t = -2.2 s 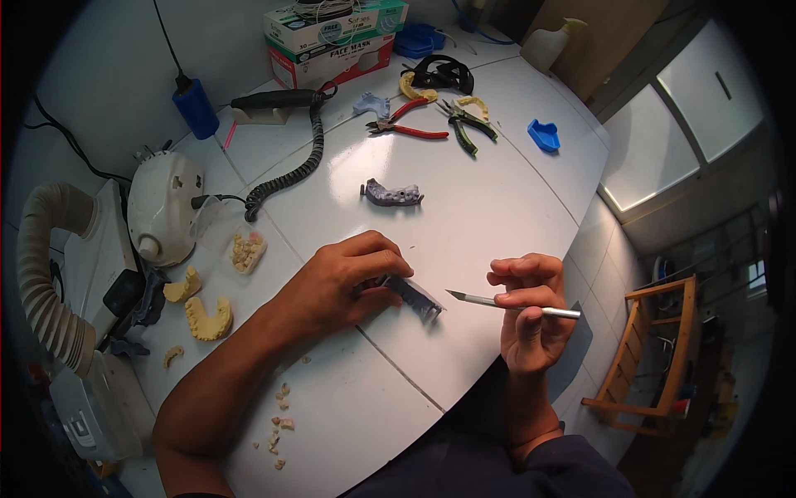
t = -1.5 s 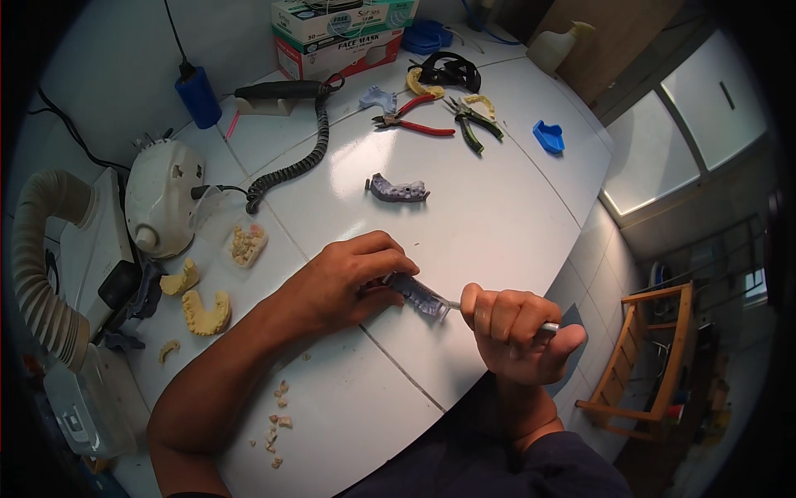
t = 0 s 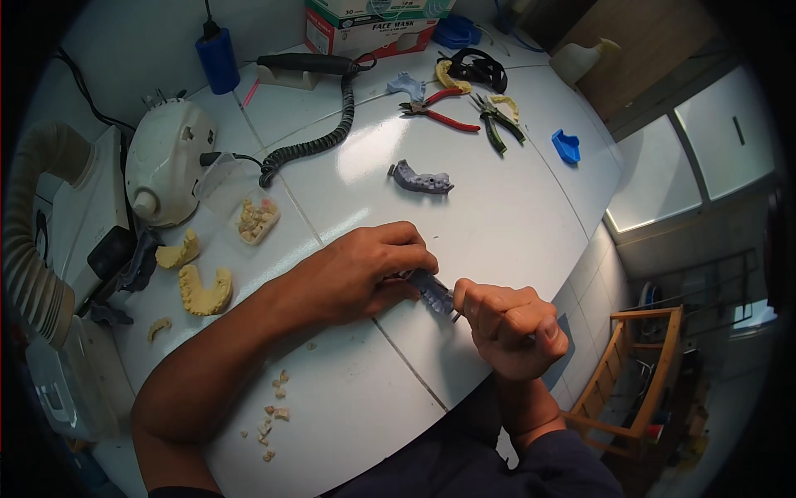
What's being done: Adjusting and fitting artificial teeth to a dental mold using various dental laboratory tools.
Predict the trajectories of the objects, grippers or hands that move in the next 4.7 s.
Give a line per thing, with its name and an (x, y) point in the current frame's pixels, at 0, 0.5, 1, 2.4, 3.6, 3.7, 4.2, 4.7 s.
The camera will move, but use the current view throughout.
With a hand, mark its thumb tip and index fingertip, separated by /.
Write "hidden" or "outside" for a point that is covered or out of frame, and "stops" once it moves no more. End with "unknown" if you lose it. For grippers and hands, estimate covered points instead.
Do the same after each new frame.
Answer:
gray dental model: (428, 289) (428, 288) (431, 280) (422, 260) (416, 241) (417, 239) (382, 197) (381, 202)
silver scalpel: (458, 312) (456, 314) (518, 308) (487, 286) (486, 288) (497, 276) (462, 253) (445, 255)
left hand: (408, 296)/(429, 274) (408, 295)/(427, 273) (412, 289)/(421, 266) (417, 275)/(411, 254) (414, 240)/(407, 226) (414, 238)/(408, 223) (381, 194)/(375, 182) (394, 210)/(378, 180)
right hand: (555, 319)/(515, 339) (550, 330)/(513, 342) (597, 336)/(528, 344) (442, 279)/(444, 253) (478, 277)/(475, 252) (479, 276)/(476, 251) (468, 263)/(445, 246) (445, 268)/(432, 258)

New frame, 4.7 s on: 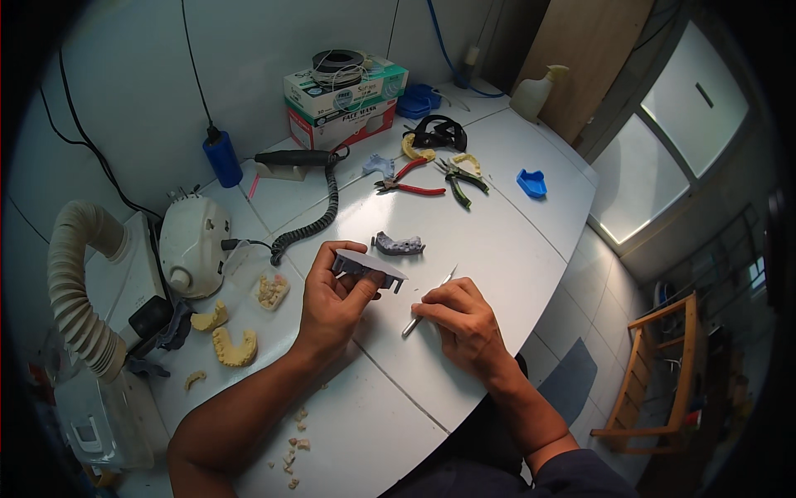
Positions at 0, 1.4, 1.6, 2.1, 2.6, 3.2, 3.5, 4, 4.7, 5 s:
green-handled pliers: (458, 179) (458, 179) (457, 177) (465, 186) (507, 200) (440, 334) (431, 331) stops
left hand: (378, 273)/(363, 250) (375, 267)/(365, 254) (378, 268)/(370, 255) (381, 273)/(370, 250) (375, 269)/(367, 247) (388, 278)/(380, 252) (389, 280)/(380, 255) (389, 281)/(381, 256) (393, 279)/(382, 246) (396, 280)/(385, 246)
right hand: (432, 314)/(418, 307) (459, 195)/(472, 171) (454, 202)/(465, 180) (459, 199)/(473, 183) (510, 209)/(497, 206) (452, 325)/(435, 341) (439, 321)/(426, 342) stops

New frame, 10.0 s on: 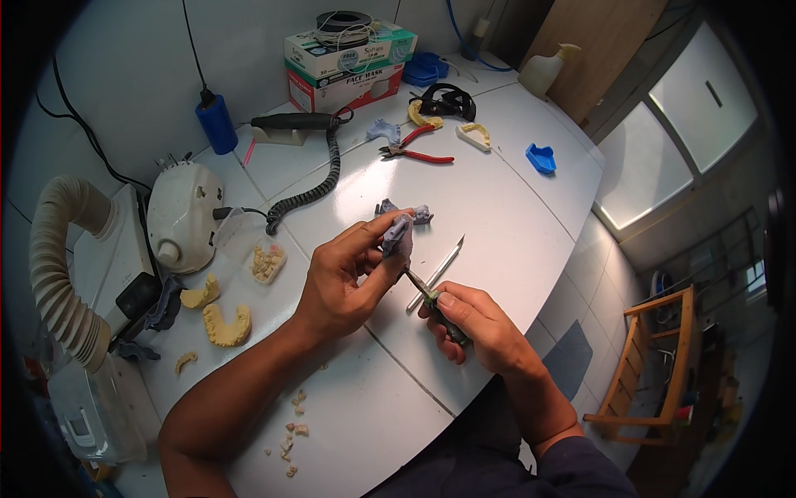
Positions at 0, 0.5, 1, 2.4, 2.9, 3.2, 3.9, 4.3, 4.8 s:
gray dental model: (397, 239) (396, 240) (386, 240) (376, 239) (363, 233) (368, 233) (377, 232) stops
green-handled pliers: (438, 304) (435, 302) (431, 302) (435, 300) (428, 276) (418, 266) (429, 263) stops
left hand: (401, 256)/(404, 212) (400, 255)/(403, 212) (396, 251)/(396, 212) (388, 242)/(380, 218) (363, 231)/(364, 201) (365, 230)/(367, 204) (378, 234)/(369, 200) (389, 249)/(369, 200) (393, 253)/(370, 202)
right hand: (441, 296)/(422, 318) (439, 290)/(431, 323) (438, 297)/(428, 323) (425, 315)/(430, 305) (412, 299)/(434, 257) (406, 288)/(426, 240) (417, 279)/(437, 231) (421, 281)/(437, 233) (429, 278)/(437, 230)

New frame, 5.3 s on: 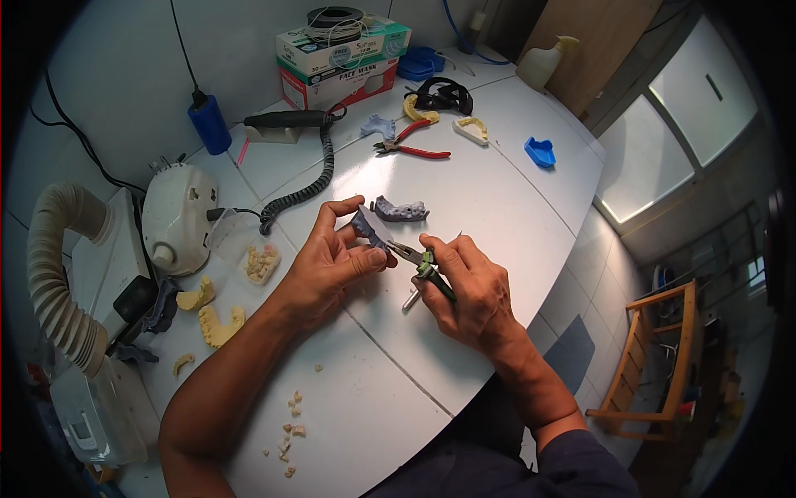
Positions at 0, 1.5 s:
left hand: (383, 253)/(363, 200) (374, 234)/(369, 215)

